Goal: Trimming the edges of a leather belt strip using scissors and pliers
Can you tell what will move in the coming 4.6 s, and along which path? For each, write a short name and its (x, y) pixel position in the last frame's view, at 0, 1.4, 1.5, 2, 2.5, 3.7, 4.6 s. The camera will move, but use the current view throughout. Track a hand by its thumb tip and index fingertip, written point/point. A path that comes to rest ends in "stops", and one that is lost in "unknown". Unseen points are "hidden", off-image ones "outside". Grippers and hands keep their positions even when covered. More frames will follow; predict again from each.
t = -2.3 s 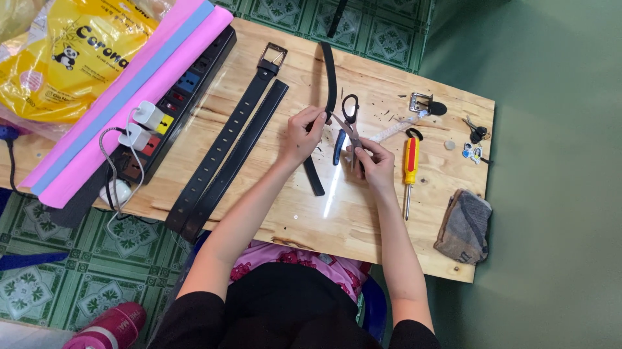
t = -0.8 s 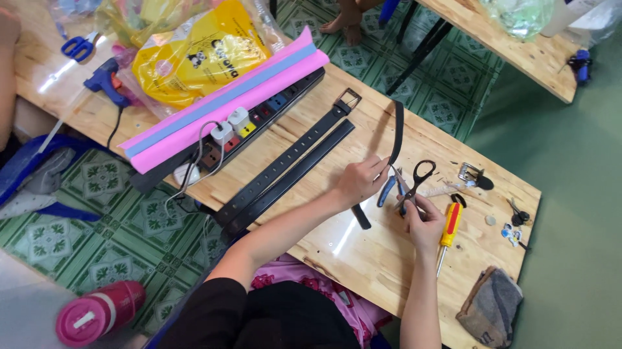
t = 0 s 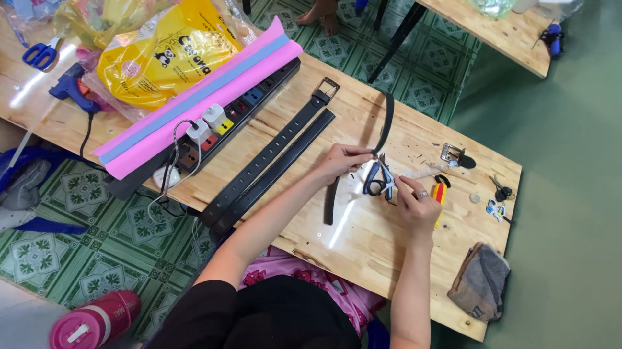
right hand: (402, 185)/(394, 180) (393, 187)/(394, 184) (394, 186)/(395, 184) (393, 187)/(395, 185) (396, 187)/(398, 186) (392, 191)/(400, 184) (392, 197)/(395, 187)

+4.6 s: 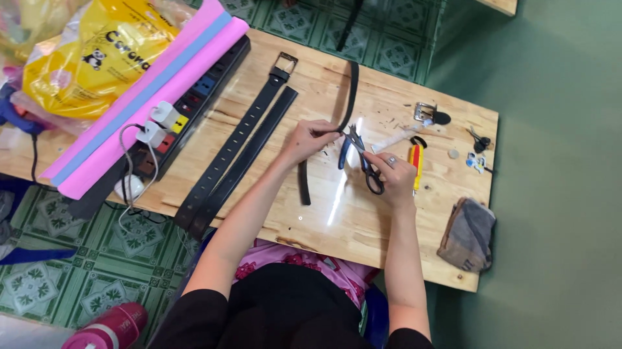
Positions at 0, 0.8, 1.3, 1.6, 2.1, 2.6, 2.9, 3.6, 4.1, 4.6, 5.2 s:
right hand: (364, 167)/(365, 156) (362, 163)/(366, 146) (366, 167)/(368, 150) (363, 164)/(369, 147) (363, 168)/(368, 152) (361, 165)/(370, 150) (358, 161)/(373, 146) (354, 168)/(372, 142) (362, 164)/(365, 142) (360, 163)/(362, 153) (364, 163)/(364, 161)

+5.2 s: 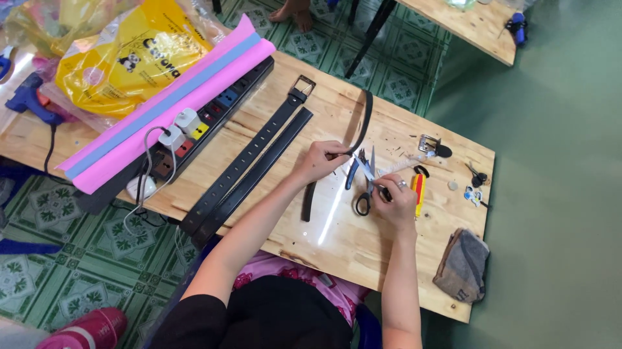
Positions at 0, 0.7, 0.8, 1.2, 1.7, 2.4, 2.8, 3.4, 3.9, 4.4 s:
narrow black leather strip: (350, 152) (350, 151) (349, 151) (349, 152) (346, 144) (344, 142) stops
black-handled scissors: (372, 180) (370, 176) (370, 176) (372, 176) (371, 163) (366, 161) (360, 153) stops
left hand: (349, 159)/(353, 149) (349, 157)/(353, 148) (348, 156)/(352, 147) (346, 149)/(348, 160) (341, 147)/(347, 138) (341, 144)/(347, 135) (336, 139)/(342, 129) (339, 142)/(345, 132) stops
right hand: (374, 186)/(374, 185) (377, 178)/(376, 183) (373, 178)/(374, 183) (376, 180)/(378, 180) (382, 166)/(381, 173) (381, 171)/(377, 165) (367, 164)/(368, 159) stops

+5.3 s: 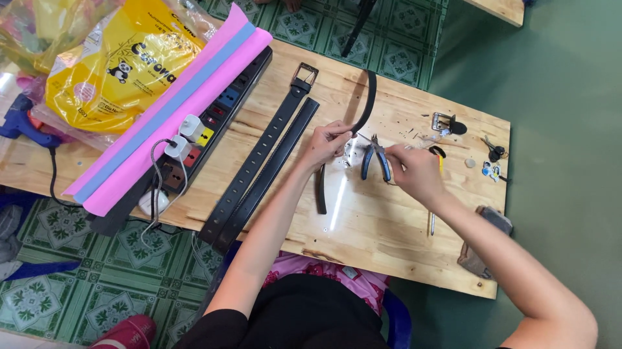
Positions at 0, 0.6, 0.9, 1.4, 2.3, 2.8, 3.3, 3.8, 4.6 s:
narrow black leather strip: (354, 130) (355, 132) (354, 132) (356, 133) (354, 136) (360, 136) (352, 130) (343, 139) (346, 136)
black-handled scissors: (376, 146) (378, 148) (376, 152) (379, 150) (376, 153) (381, 157) (381, 164) (394, 160) (387, 160)
left hand: (353, 135)/(355, 124) (354, 137)/(355, 125) (352, 137)/(355, 126) (354, 138)/(357, 126) (353, 138)/(356, 129) (356, 141)/(358, 131) (345, 128)/(350, 130) (339, 129)/(347, 128) (353, 135)/(349, 141)
right hand: (389, 155)/(385, 152) (386, 155)/(387, 148) (390, 159)/(385, 157) (384, 156)/(385, 154) (394, 160)/(386, 158) (395, 158)/(397, 167) (388, 171)/(389, 171) (398, 166)/(403, 162) (390, 168)/(394, 162)

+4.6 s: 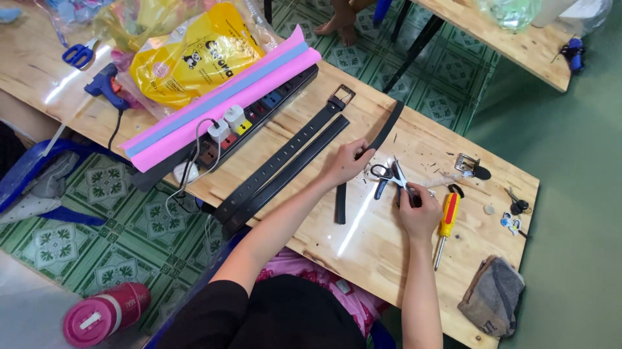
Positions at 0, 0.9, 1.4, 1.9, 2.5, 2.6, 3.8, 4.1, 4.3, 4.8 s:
black-handled scissors: (401, 181) (402, 181) (420, 180) (421, 182) (417, 180) (416, 180) (411, 182) (409, 181) stops
left hand: (373, 151)/(368, 155) (378, 162)/(380, 152) (378, 162)/(379, 153) (379, 167)/(379, 157) (378, 169)/(381, 159) (379, 170)/(381, 159) (379, 157)/(377, 166) stops
right hand: (403, 190)/(408, 185) (403, 189)/(409, 184) (419, 186)/(426, 182) (419, 185)/(425, 182) (414, 187)/(421, 183) (414, 187)/(421, 182) (411, 187)/(416, 183) stops

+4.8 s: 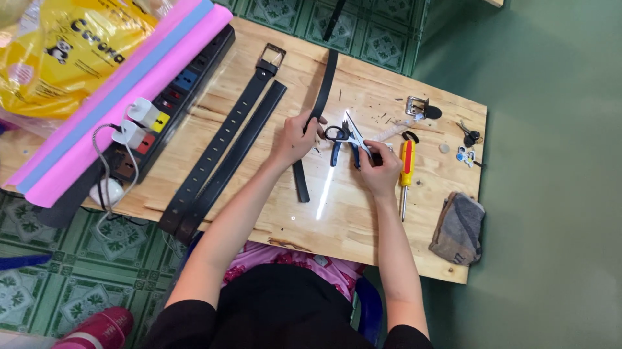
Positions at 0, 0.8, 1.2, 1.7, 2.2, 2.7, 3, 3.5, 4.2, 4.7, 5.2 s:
narrow black leather strip: (312, 121) (312, 118) (309, 125) (315, 119) (325, 121) (323, 121) (328, 125) (326, 131) (320, 136) stops
black-handled scissors: (357, 140) (349, 143) (347, 145) (343, 148) (343, 144) (342, 144) (347, 141) (357, 147) (352, 146) (346, 140) (344, 137)
left hand: (321, 118)/(323, 132) (321, 114)/(320, 132) (329, 128)/(326, 121) (324, 121)/(328, 117) (326, 127)/(326, 127) (325, 125)/(325, 124) (329, 130)/(331, 124) (337, 138)/(332, 142) (330, 148)/(323, 149) (324, 143)/(318, 141) (324, 140)/(323, 133)
right hand: (360, 148)/(364, 142) (352, 151)/(355, 145) (351, 152)/(354, 147) (344, 155)/(347, 148) (347, 153)/(349, 146) (347, 153)/(348, 146) (356, 153)/(354, 150) (375, 152)/(366, 148) (371, 145)/(361, 144) (355, 151)/(352, 139) (355, 154)/(351, 141)

